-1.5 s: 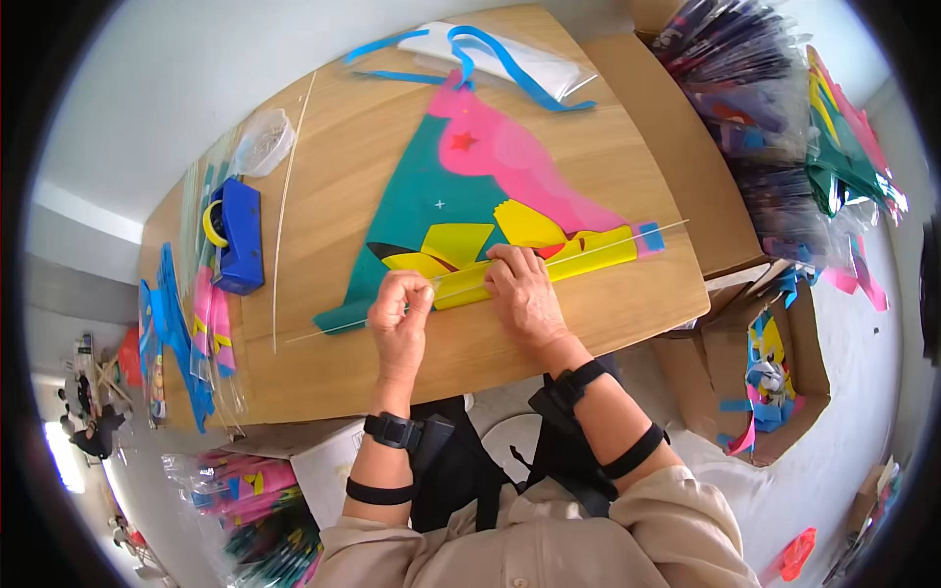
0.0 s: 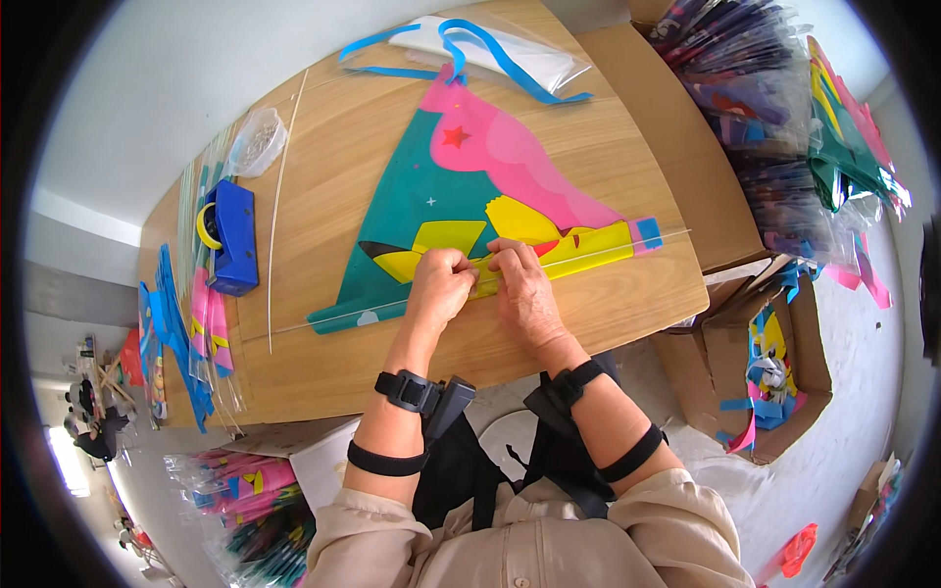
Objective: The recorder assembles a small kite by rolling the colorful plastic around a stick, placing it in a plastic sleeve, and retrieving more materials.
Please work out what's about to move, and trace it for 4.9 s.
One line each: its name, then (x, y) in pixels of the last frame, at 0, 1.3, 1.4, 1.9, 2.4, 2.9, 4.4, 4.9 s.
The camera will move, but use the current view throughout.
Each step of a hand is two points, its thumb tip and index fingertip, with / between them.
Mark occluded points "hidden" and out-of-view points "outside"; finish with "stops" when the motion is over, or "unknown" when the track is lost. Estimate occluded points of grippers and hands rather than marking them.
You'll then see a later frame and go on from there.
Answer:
colorful plastic kite with blue tails: (468, 215) (467, 214) (466, 212) (465, 213) (470, 258) (506, 270) (490, 284) (483, 231)
thin white stick: (482, 281) (481, 281) (478, 280) (470, 272) (478, 324) (474, 321) (497, 322) (548, 303)
left hand: (474, 274)/(473, 280) (462, 284)/(437, 273) (454, 285)/(431, 275) (385, 245)/(363, 232) (382, 294)/(380, 278) (388, 323)/(393, 310) (342, 344)/(347, 340) (607, 215)/(627, 203)
right hand: (502, 279)/(497, 265) (505, 281)/(500, 271) (501, 283)/(498, 273) (490, 297)/(485, 278) (497, 339)/(492, 322) (489, 333)/(488, 321) (532, 309)/(545, 243) (528, 312)/(538, 252)

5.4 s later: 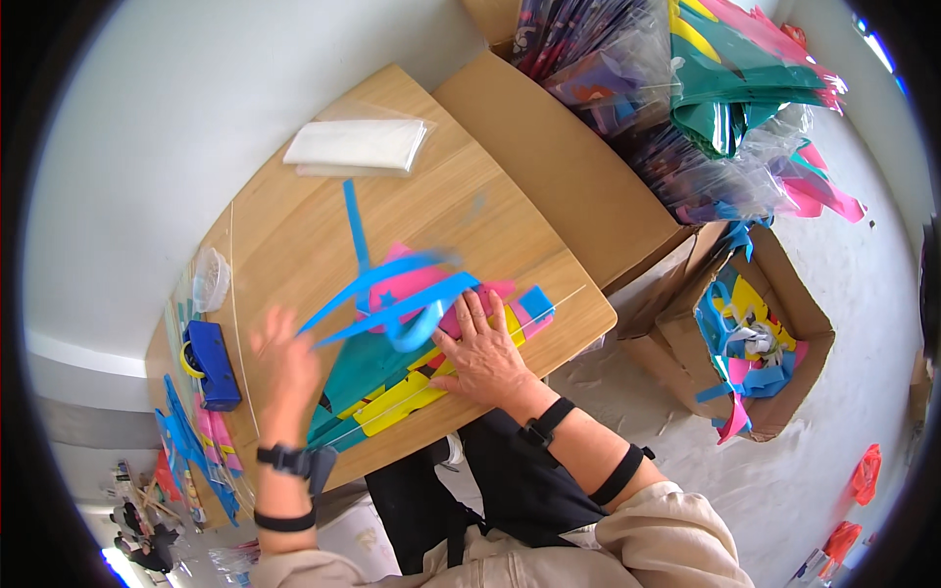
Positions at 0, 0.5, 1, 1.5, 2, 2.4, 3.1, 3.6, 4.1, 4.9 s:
colorful plastic kite with blue tails: (409, 353) (409, 363) (422, 367) (407, 359) (415, 355) (416, 357) (404, 359) (393, 368) stops
thin white stick: (423, 379) (417, 389) (424, 389) (415, 391) (429, 384) (426, 386) (415, 391) (405, 400) stops
left hand: (302, 355)/(301, 348) (413, 322)/(388, 279) (446, 309)/(434, 305) (269, 454)/(266, 439) (451, 290)/(432, 286) (443, 308)/(433, 315) (370, 373)/(362, 378) (346, 392)/(338, 397) (342, 397)/(335, 398) (329, 372)/(339, 386)
right hand: (432, 383)/(428, 324) (433, 384)/(430, 334) (430, 384)/(431, 331) (428, 380)/(423, 324) (433, 382)/(426, 326) (440, 380)/(444, 315) (434, 373)/(456, 295) (441, 371)/(445, 306) (363, 436)/(346, 392) (362, 442)/(345, 405)

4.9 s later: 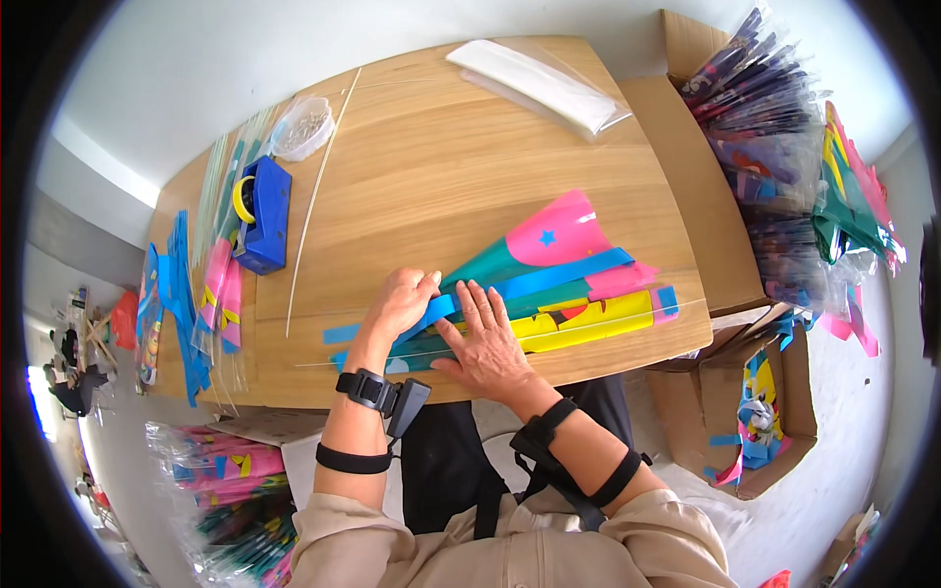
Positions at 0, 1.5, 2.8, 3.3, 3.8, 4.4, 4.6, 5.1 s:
colorful plastic kite with blue tails: (512, 301) (517, 275) (502, 275) (481, 179) (427, 242) (421, 243) (388, 248) (381, 360)
clear plastic sleeve: hidden hidden hidden hidden (537, 97) (532, 105) (579, 172) (584, 287)
left hand: (438, 275)/(433, 294) (434, 304)/(434, 289) (432, 272)/(421, 268) (482, 255)/(484, 255) (419, 329)/(420, 330) (418, 328)/(419, 328) (385, 344)/(385, 340) (346, 454)/(346, 446)
right hand: (439, 363)/(441, 316) (598, 268)/(611, 256) (565, 276)/(573, 269) (503, 244)/(502, 243) (602, 130)/(613, 128) (608, 151)/(604, 151) (634, 251)/(630, 250) (669, 266)/(670, 265)

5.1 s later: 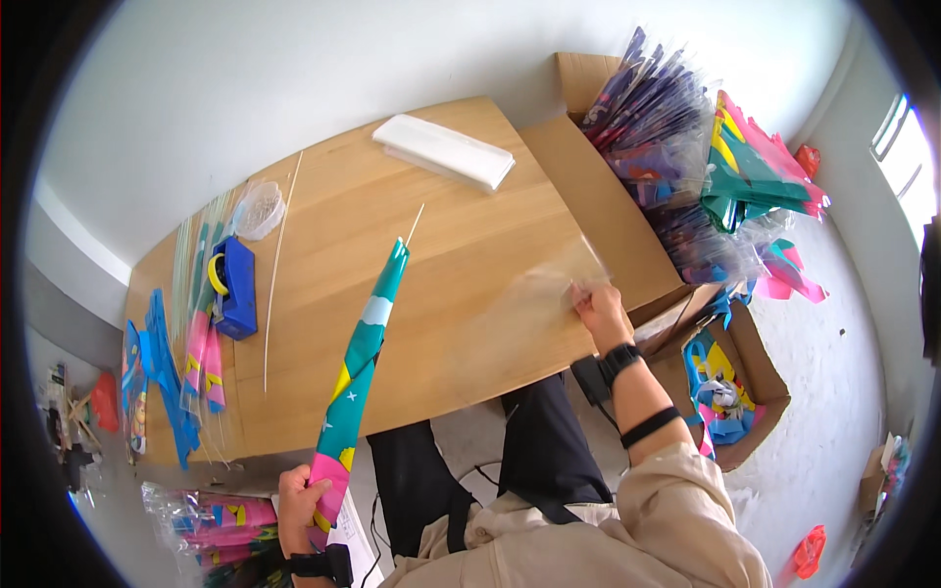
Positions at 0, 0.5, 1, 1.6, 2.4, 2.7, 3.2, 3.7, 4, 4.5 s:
colorful plastic kite with blue tails: (347, 400) (353, 444) (343, 440) (352, 433) (349, 436) (364, 478) (393, 481) (330, 329) (365, 369) (363, 336)
clear plastic sleeve: (515, 316) (482, 243) (485, 247) (483, 245) (507, 262) (522, 319) (486, 333) (322, 202) (368, 262) (347, 250)
left hand: (328, 485)/(328, 478) (329, 529)/(329, 523) (328, 526)/(330, 519) (322, 516)/(323, 508) (289, 523)/(280, 515) (309, 561)/(308, 554) (361, 554)/(358, 552) (349, 436)/(343, 433) (366, 440)/(357, 431) (366, 398)/(342, 380)
right hand: (586, 281)/(587, 280) (475, 290)/(480, 274) (446, 266)/(452, 265) (439, 282)/(448, 266) (445, 335)/(446, 329) (425, 401)/(425, 393) (420, 475)/(419, 469) (344, 395)/(346, 388) (369, 406)/(370, 401) (370, 382)/(371, 373)

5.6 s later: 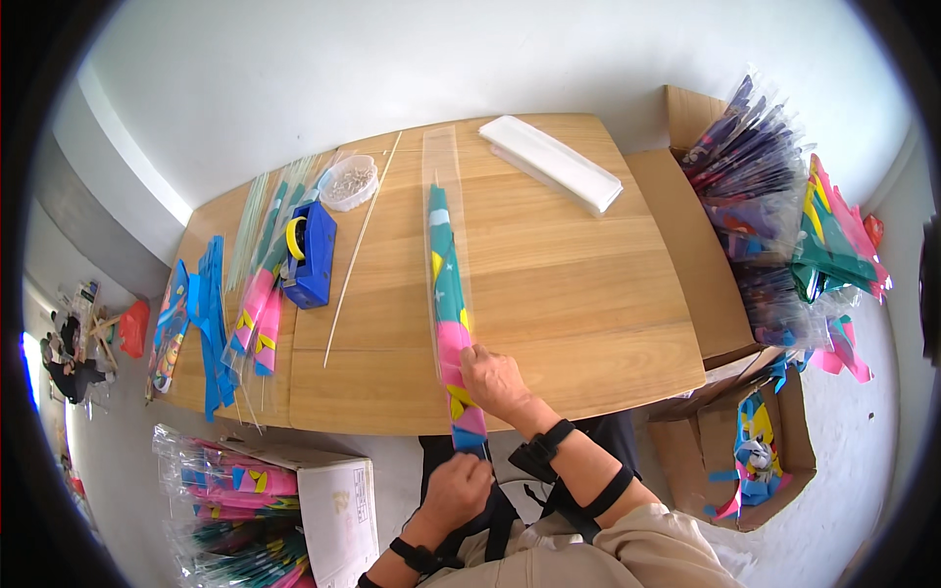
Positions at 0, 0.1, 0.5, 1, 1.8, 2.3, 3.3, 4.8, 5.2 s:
colorful plastic kite with blue tails: (451, 316) (449, 291) (452, 258) (453, 261) (451, 262) (452, 263) (454, 276) stops
clear plastic sleeve: (445, 257) (445, 262) (452, 262) (455, 271) (453, 271) (454, 274) (456, 289) stops
left hand: (489, 480)/(487, 466) (478, 452)/(473, 437) (473, 395)/(452, 365) (453, 386)/(461, 407) (453, 398)/(454, 412) (453, 400)/(455, 413) (437, 416)/(454, 385) (458, 417)/(458, 411) (457, 408)/(449, 411)
right hand: (467, 370)/(471, 363) (469, 376)/(470, 366) (482, 383)/(481, 374) (470, 407)/(470, 403) (481, 403)/(488, 403) (471, 415)/(470, 409) (567, 444)/(564, 431) (505, 422)/(507, 404) (501, 401)/(510, 402)

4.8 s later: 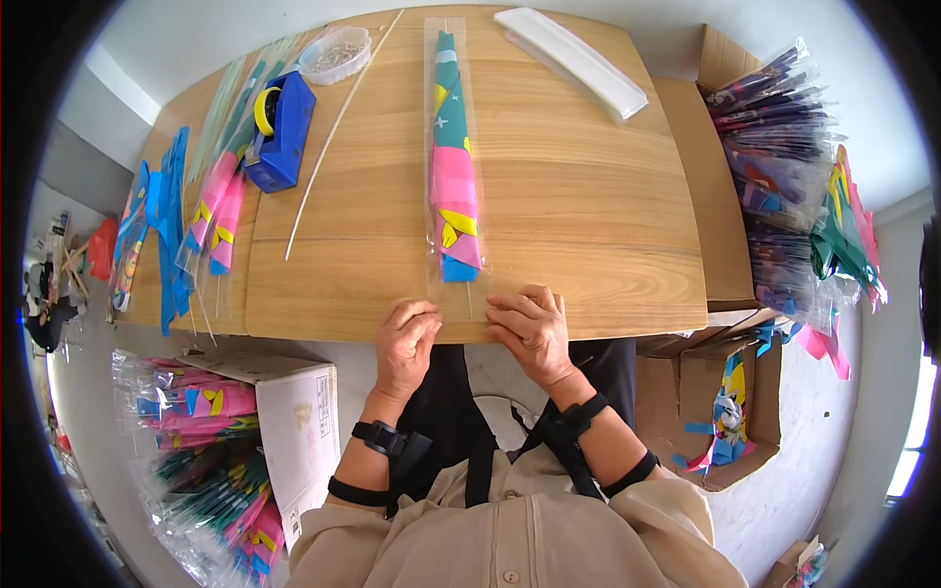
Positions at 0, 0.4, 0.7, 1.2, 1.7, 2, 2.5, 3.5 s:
colorful plastic kite with blue tails: (453, 154) (453, 154) (453, 154) (453, 154) (435, 150) (304, 140) (184, 177) (220, 166)
clear plastic sleeve: (453, 165) (452, 167) (453, 160) (453, 160) (435, 156) (304, 150) (184, 181) (219, 171)
left hand: (438, 325)/(438, 318) (437, 314)/(428, 317) (441, 315)/(423, 299) (439, 320)/(410, 284) (437, 278)/(422, 270) (310, 304)/(303, 289) (182, 277)/(182, 274) (515, 331)/(506, 269)
right hand: (492, 335)/(496, 314) (489, 309)/(500, 313) (488, 320)/(500, 293) (494, 348)/(507, 299) (496, 351)/(513, 297) (490, 323)/(522, 269) (461, 368)/(479, 308) (593, 332)/(609, 304)

